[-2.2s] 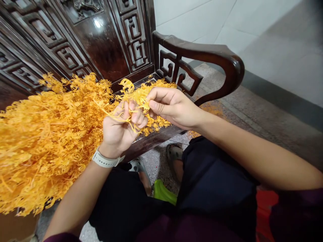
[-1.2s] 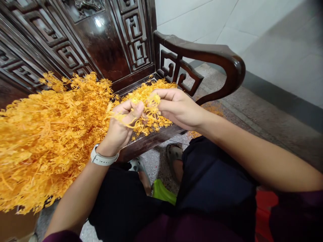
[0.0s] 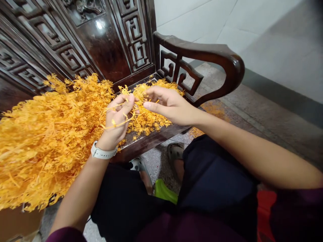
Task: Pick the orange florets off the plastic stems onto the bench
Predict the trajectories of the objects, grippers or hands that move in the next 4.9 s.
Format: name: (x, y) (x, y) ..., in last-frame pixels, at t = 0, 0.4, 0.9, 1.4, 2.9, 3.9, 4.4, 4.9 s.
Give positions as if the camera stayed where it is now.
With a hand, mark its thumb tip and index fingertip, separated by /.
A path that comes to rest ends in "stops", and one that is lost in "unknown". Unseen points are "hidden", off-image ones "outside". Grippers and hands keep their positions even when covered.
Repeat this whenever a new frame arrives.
orange plastic floret stem: (126, 110) (129, 110) (133, 122) (113, 126) (131, 114) (137, 124) (127, 127) (131, 122)
left hand: (137, 93)/(135, 102) (141, 96)/(138, 101) (146, 111)/(138, 111) (133, 108)/(122, 114) (146, 100)/(140, 106) (152, 108)/(143, 116) (143, 114)/(126, 119) (147, 99)/(141, 105)
right hand: (143, 108)/(143, 102) (143, 108)/(151, 108) (149, 113)/(150, 111) (169, 97)/(167, 97) (155, 78)/(152, 91) (154, 99)/(159, 108) (159, 79)/(172, 93) (170, 79)/(174, 75)

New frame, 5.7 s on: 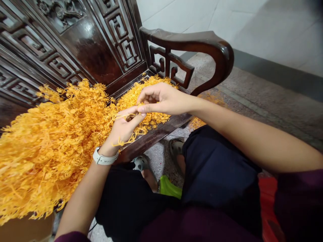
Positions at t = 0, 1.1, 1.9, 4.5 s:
orange plastic floret stem: (130, 128) (115, 131) (116, 120) hidden
left hand: (151, 112)/(147, 117) (127, 117)/(126, 121) (120, 97)/(124, 98) (44, 199)/(28, 197)
right hand: (137, 110)/(142, 108) (128, 99)/(147, 102) (145, 101)/(138, 93) (120, 140)/(118, 137)

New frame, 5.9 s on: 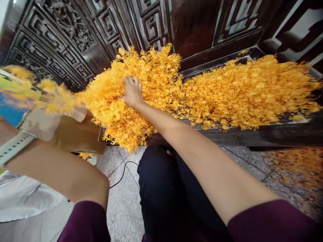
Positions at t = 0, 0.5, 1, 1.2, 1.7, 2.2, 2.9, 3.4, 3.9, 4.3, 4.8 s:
orange plastic floret stem: hidden hidden (231, 35) (237, 65) (240, 114) (292, 132) (251, 124) (243, 120) (281, 111) (287, 114) (280, 116)

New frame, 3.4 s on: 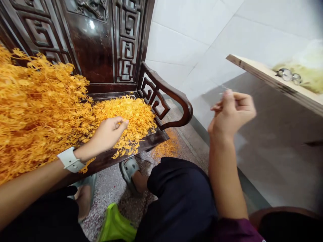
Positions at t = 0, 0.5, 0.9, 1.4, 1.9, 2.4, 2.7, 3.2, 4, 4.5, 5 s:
orange plastic floret stem: (126, 141) (140, 133) (142, 134) (139, 136) (130, 142) (132, 145) (131, 144) (125, 136) (127, 137) (122, 144) (112, 155)
left hand: (128, 123)/(121, 132) (133, 133)/(127, 135) (125, 138)/(129, 138) (121, 137)/(125, 139) (130, 136)/(122, 139) (139, 128)/(133, 136) (139, 127)/(136, 135) (134, 128)/(132, 129) (139, 134)/(127, 138) (150, 135)/(130, 144) (137, 148)/(132, 147)
right hand: (229, 92)/(232, 97) (184, 116)/(183, 110) (150, 133)/(152, 135) (176, 114)/(175, 117) (201, 105)/(208, 97) (171, 113)/(169, 108) (142, 133)/(142, 132) (134, 145)/(136, 143) (139, 127)/(143, 127) (149, 115)/(152, 116) (140, 119)/(146, 117)

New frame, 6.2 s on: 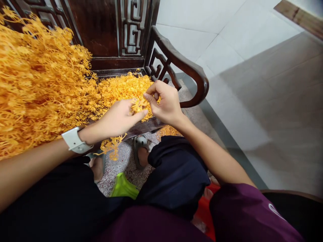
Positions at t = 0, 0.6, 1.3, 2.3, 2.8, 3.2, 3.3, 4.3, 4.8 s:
orange plastic floret stem: (129, 120) (123, 118) (121, 121) (132, 161) (119, 139) (119, 137) (120, 132) (125, 119) (128, 115)
left hand: (146, 111)/(135, 116) (138, 108)/(133, 115) (139, 114)/(127, 118) (158, 143)/(149, 150) (150, 123)/(137, 130) (144, 110)/(131, 125) (145, 108)/(129, 121) (133, 90)/(133, 97) (142, 102)/(135, 109)
right hand: (143, 95)/(149, 99) (140, 100)/(142, 92) (146, 106)/(146, 101) (151, 93)/(156, 93) (147, 113)/(147, 111) (146, 88)/(149, 77) (142, 90)/(141, 92) (133, 97)/(141, 99) (137, 104)/(144, 104)

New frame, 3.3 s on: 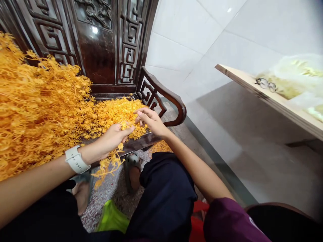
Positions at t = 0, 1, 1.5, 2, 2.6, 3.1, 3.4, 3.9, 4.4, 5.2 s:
orange plastic floret stem: (116, 148) (121, 136) (125, 133) (108, 156) (111, 142) (118, 138) (123, 137) (122, 135) (119, 138) (114, 138)
left hand: (138, 127)/(125, 138) (129, 113)/(129, 118) (136, 123)/(131, 128) (137, 121)/(129, 129) (126, 109)/(115, 118) (118, 112)/(115, 117) (122, 114)/(119, 118) (120, 102)/(121, 116) (131, 120)/(125, 124) (125, 115)/(121, 123)
right hand: (136, 113)/(135, 114) (129, 119)/(135, 120) (132, 124)/(137, 124) (137, 128)/(138, 125) (147, 135)/(149, 129) (136, 109)/(140, 107) (134, 115)/(133, 107) (125, 124)/(129, 122) (128, 122)/(132, 118) (140, 121)/(141, 118)

